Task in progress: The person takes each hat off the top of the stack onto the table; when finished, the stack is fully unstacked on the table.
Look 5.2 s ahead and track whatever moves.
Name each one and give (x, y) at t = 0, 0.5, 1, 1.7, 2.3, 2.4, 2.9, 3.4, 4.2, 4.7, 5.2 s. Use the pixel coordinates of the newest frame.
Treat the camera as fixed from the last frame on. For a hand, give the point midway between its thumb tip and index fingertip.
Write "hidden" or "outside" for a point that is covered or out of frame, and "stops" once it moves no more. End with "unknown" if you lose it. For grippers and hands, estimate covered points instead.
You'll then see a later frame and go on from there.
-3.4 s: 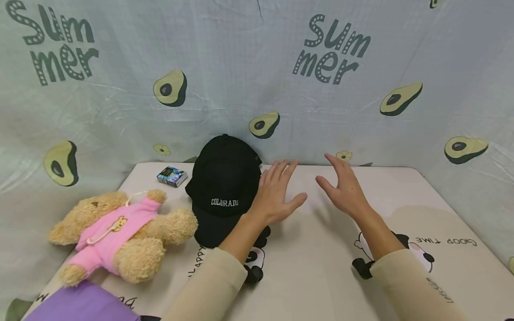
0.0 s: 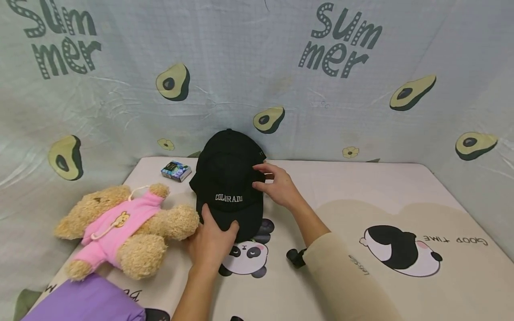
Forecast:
black cap with white COLORADO lettering: (228, 191) (231, 192) (233, 190) (245, 181) (261, 177) (263, 176) (285, 175) (303, 175) (326, 177) (341, 180) (350, 182)
left hand: (216, 214) (220, 213) (220, 210) (234, 201) (248, 195) (250, 194) (268, 194) (284, 196) (307, 200) (321, 202) (329, 203)
right hand: (251, 176) (249, 175) (250, 172) (266, 162) (282, 155) (285, 154) (307, 154) (326, 155) (349, 157) (364, 161) (374, 164)

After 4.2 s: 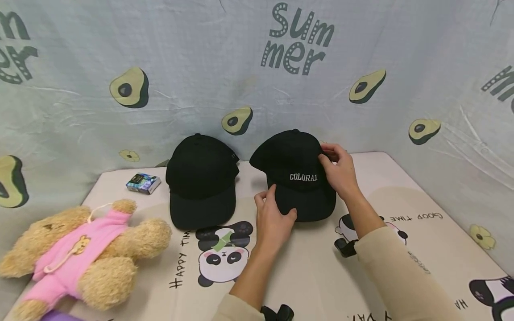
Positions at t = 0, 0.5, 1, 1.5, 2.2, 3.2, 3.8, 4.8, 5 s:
black cap with white COLORADO lettering: (296, 172) (310, 174) (319, 175) (328, 174) (338, 172) (342, 178) (350, 179) (361, 177) (360, 176)
left hand: (281, 196) (294, 197) (302, 198) (312, 196) (320, 197) (319, 204) stops
right hand: (316, 151) (330, 154) (339, 155) (349, 156) (356, 153) (346, 163) (358, 163) (370, 165) (370, 165)

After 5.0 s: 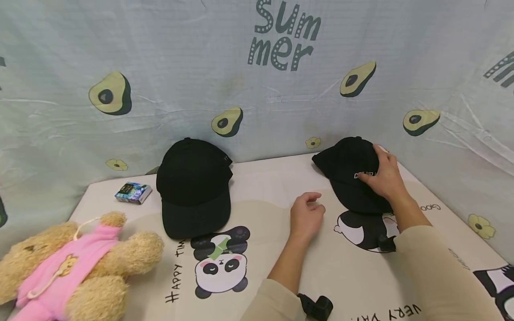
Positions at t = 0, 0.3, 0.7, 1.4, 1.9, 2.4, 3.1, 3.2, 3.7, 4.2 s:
black cap with white COLORADO lettering: (356, 171) (356, 171) (354, 172) (354, 170) (356, 165) (361, 162) (365, 161) stops
left hand: (318, 202) (318, 202) (317, 202) (316, 200) (303, 200) (279, 204) (260, 205) (258, 205) (249, 207) (249, 209)
right hand: (365, 159) (362, 160) (353, 169) (351, 183) (355, 177) (361, 172) (366, 169) (367, 169) (369, 166) (363, 156)

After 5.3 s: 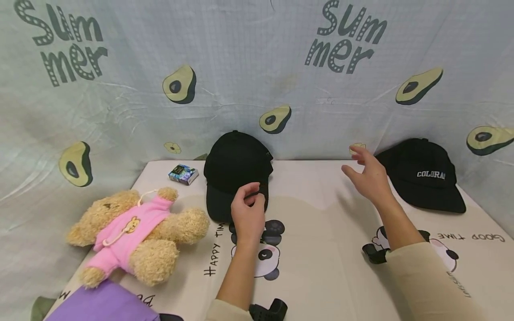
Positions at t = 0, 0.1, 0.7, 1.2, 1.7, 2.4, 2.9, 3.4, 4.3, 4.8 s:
plain black baseball cap: (238, 175) (238, 175) (238, 175) (238, 175) (238, 175) (238, 175) (239, 174) (238, 173) (247, 163) (258, 161)
left hand: (256, 189) (253, 188) (236, 187) (226, 192) (215, 193) (211, 196) (209, 196) (213, 194) (220, 184) (231, 183)
right hand: (344, 156) (341, 156) (309, 156) (280, 161) (260, 164) (256, 166) (259, 165) (259, 162) (270, 152) (281, 150)

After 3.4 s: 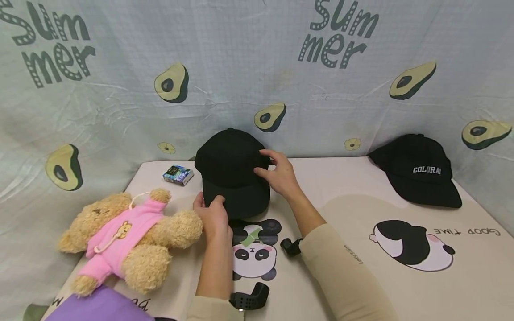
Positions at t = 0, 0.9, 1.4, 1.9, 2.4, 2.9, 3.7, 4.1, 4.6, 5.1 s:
plain black baseball cap: (233, 172) (242, 162) (252, 160) (263, 158) (273, 157) (284, 157) (306, 161) (319, 163) (330, 168) (339, 170)
left hand: (207, 194) (215, 184) (225, 182) (236, 180) (248, 180) (257, 179) (281, 184) (294, 185) (308, 192) (320, 194)
right hand: (254, 161) (265, 150) (275, 148) (285, 147) (297, 146) (307, 145) (329, 150) (342, 153) (353, 158) (364, 159)

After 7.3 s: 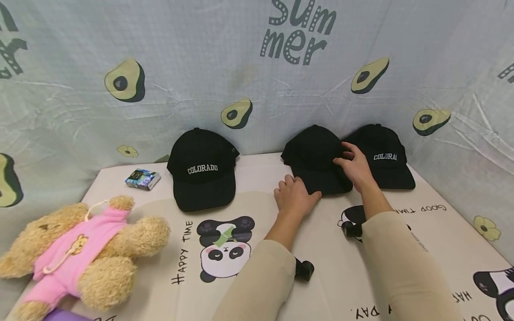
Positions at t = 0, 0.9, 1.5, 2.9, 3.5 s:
left hand: (305, 188) (310, 187) (300, 176) (250, 169) (242, 169)
right hand: (336, 150) (336, 149) (328, 142) (280, 141) (268, 142)

